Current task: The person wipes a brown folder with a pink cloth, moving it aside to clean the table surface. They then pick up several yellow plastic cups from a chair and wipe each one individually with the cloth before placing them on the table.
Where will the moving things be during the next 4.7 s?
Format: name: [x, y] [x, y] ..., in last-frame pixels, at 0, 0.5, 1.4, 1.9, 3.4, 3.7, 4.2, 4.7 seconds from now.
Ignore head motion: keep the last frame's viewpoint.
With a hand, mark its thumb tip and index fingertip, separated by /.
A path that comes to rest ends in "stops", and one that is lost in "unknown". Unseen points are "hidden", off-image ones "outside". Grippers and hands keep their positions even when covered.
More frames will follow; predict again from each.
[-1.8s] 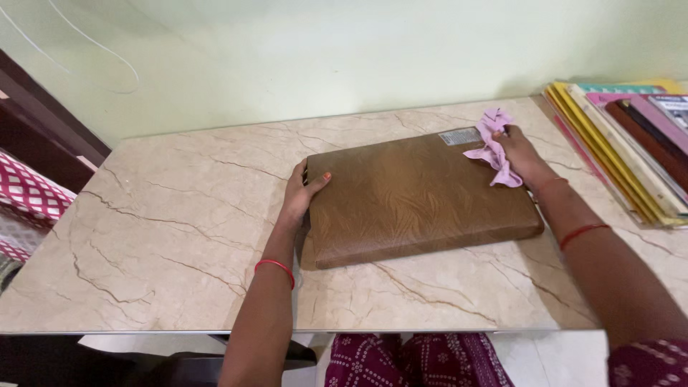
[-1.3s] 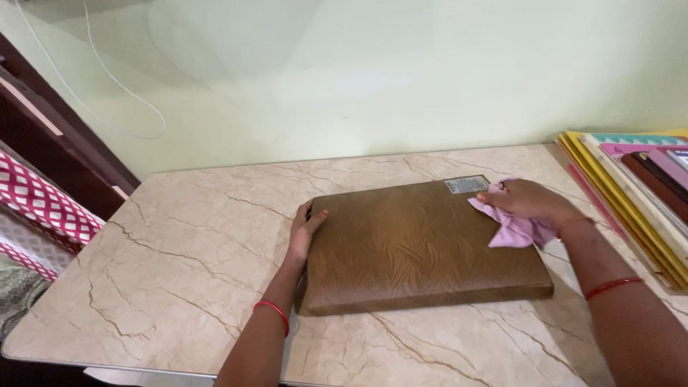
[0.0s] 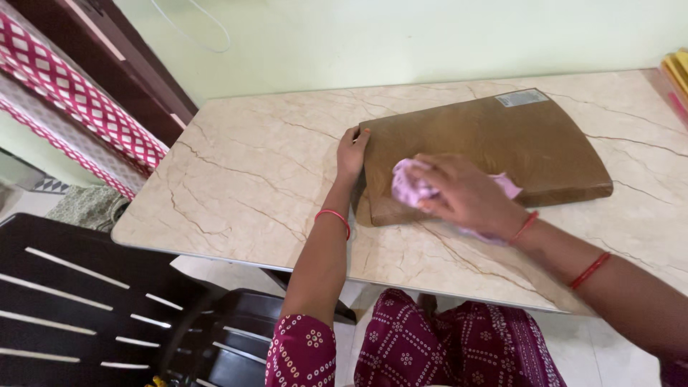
brown document folder: [478, 154] [461, 160] [492, 158] [493, 154] [481, 111] [472, 103] [420, 164] [449, 145]
pink cloth: [435, 191] [524, 141] [360, 140] [354, 212] [359, 157] [349, 153] [305, 153] [362, 142]
left hand: [367, 131]/[365, 128] [369, 132]/[368, 126] [358, 130]/[352, 113] [355, 214]/[353, 196] [364, 148]/[357, 117] [346, 130]/[335, 108] [310, 144]/[309, 132] [375, 156]/[366, 129]
right hand: [419, 208]/[409, 172] [506, 126]/[509, 108] [406, 113]/[407, 115] [436, 92]/[438, 96] [564, 113]/[586, 69] [547, 114]/[587, 55] [457, 212]/[432, 213] [432, 245]/[402, 186]

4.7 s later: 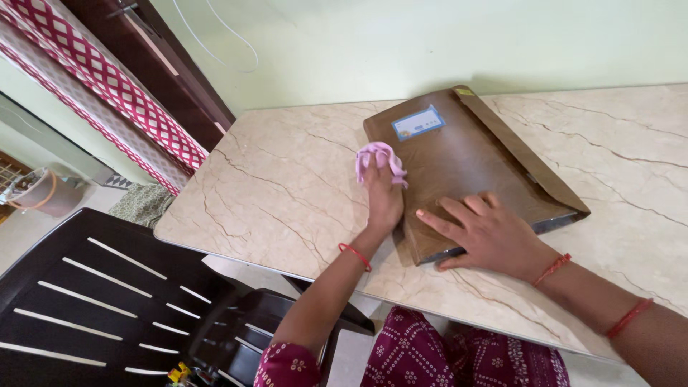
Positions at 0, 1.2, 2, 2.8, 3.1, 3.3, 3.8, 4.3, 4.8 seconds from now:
brown document folder: [468, 172] [480, 177] [471, 172] [466, 185] [475, 227] [474, 221] [474, 214] [465, 193] [460, 184]
pink cloth: [381, 163] [437, 111] [557, 189] [471, 103] [511, 133] [435, 134] [408, 217] [405, 235] [467, 288]
left hand: [393, 177]/[385, 151] [461, 117]/[462, 95] [536, 219]/[582, 211] [466, 87]/[460, 83] [500, 113]/[508, 97] [433, 123]/[430, 107] [403, 232]/[404, 192] [404, 256]/[407, 222] [465, 313]/[472, 287]
right hand: [444, 274]/[415, 213] [527, 181]/[530, 144] [560, 151]/[537, 156] [547, 146]/[548, 172] [554, 149]/[548, 172] [542, 160]/[538, 144] [500, 190]/[483, 167] [498, 185]/[494, 161] [496, 184]/[496, 156]

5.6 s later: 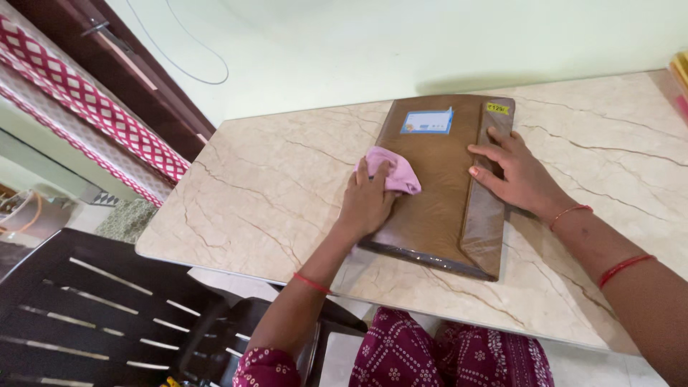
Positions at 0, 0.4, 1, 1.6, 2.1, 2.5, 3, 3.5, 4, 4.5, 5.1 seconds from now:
brown document folder: [441, 183] [439, 184] [443, 182] [435, 174] [429, 177] [430, 179] [427, 182] [420, 183] [426, 179] [421, 177] [421, 177]
pink cloth: [391, 172] [403, 96] [484, 104] [482, 246] [391, 267] [318, 233] [378, 174] [378, 116] [413, 96] [460, 104] [465, 216]
left hand: [395, 190]/[384, 162] [399, 109]/[393, 99] [523, 112]/[524, 109] [494, 299]/[509, 282] [410, 282]/[421, 272] [327, 251]/[325, 235] [403, 166]/[386, 138] [408, 99]/[398, 79] [448, 80]/[439, 82] [497, 135]/[507, 123] [487, 269]/[492, 249]
right hand: [472, 172]/[471, 148] [471, 173]/[469, 149] [480, 164]/[480, 141] [495, 149]/[492, 131] [475, 169]/[462, 152] [472, 172]/[459, 153] [468, 172]/[455, 154] [468, 166]/[458, 148] [473, 156]/[462, 142] [506, 127]/[541, 88] [497, 137]/[498, 109]

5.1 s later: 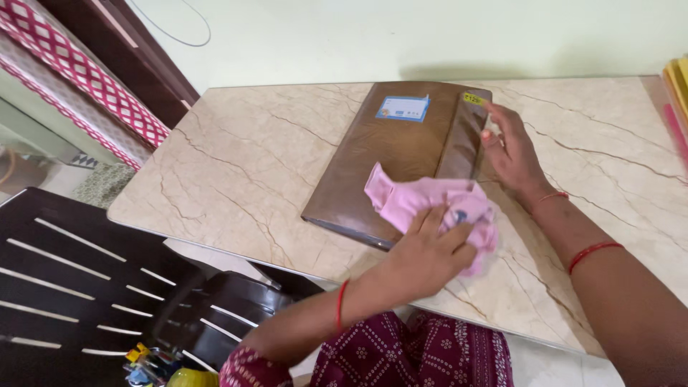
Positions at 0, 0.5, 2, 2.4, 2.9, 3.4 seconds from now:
brown document folder: [403, 163] [407, 162] [414, 154] [407, 165] [434, 174] [484, 159]
pink cloth: [441, 210] [306, 193] [322, 153] [280, 175] stops
left hand: [459, 263]/[466, 244] [310, 216]/[316, 181] [325, 143]/[336, 132] [320, 179]/[320, 164] [378, 201]/[369, 170] [437, 172]/[419, 160]
right hand: [482, 132]/[486, 103] [432, 181]/[422, 154] [441, 177]/[430, 145] [439, 162]/[446, 153] [490, 155]/[495, 131] [536, 131]/[560, 156]

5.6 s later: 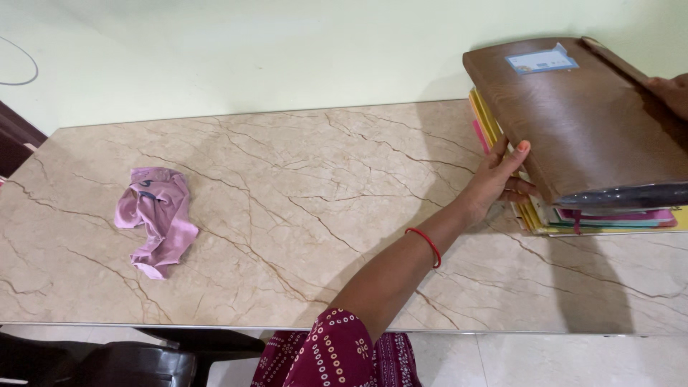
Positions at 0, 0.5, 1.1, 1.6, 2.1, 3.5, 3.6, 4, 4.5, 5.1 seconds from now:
brown document folder: [586, 120] [456, 127] stops
pink cloth: [157, 218] [157, 218] [157, 218] [283, 221] [404, 117] [259, 265] [219, 270] [233, 340] outside [364, 365]
left hand: [525, 144]/[513, 130] [518, 151]/[506, 133] [316, 213]/[309, 190] [258, 190]/[264, 193] [217, 169]/[220, 165] [222, 302]/[221, 271] [186, 319]/[180, 290] [234, 385]/[227, 358] outside/[174, 384] outside

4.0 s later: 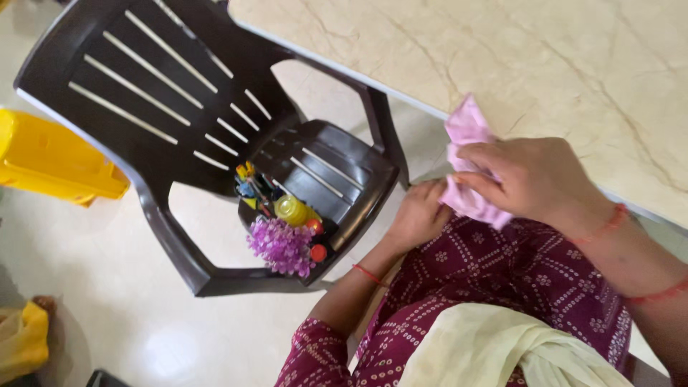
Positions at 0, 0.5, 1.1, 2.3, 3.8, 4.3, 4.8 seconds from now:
pink cloth: [473, 167] [540, 272] [567, 233] [377, 205] outside outside outside
stack of yellow plastic cups: [295, 212] [295, 212] [283, 241] [320, 164] [280, 29] stops
yellow plastic cup: hidden hidden hidden [344, 163] outside [573, 5] outside
left hand: [449, 208]/[450, 182] [377, 213]/[367, 190] [291, 234]/[274, 225] [362, 191]/[327, 138] outside outside outside
right hand: [462, 186]/[464, 167] [537, 246]/[540, 232] [558, 212]/[569, 199] [381, 183]/[366, 176] outside outside outside

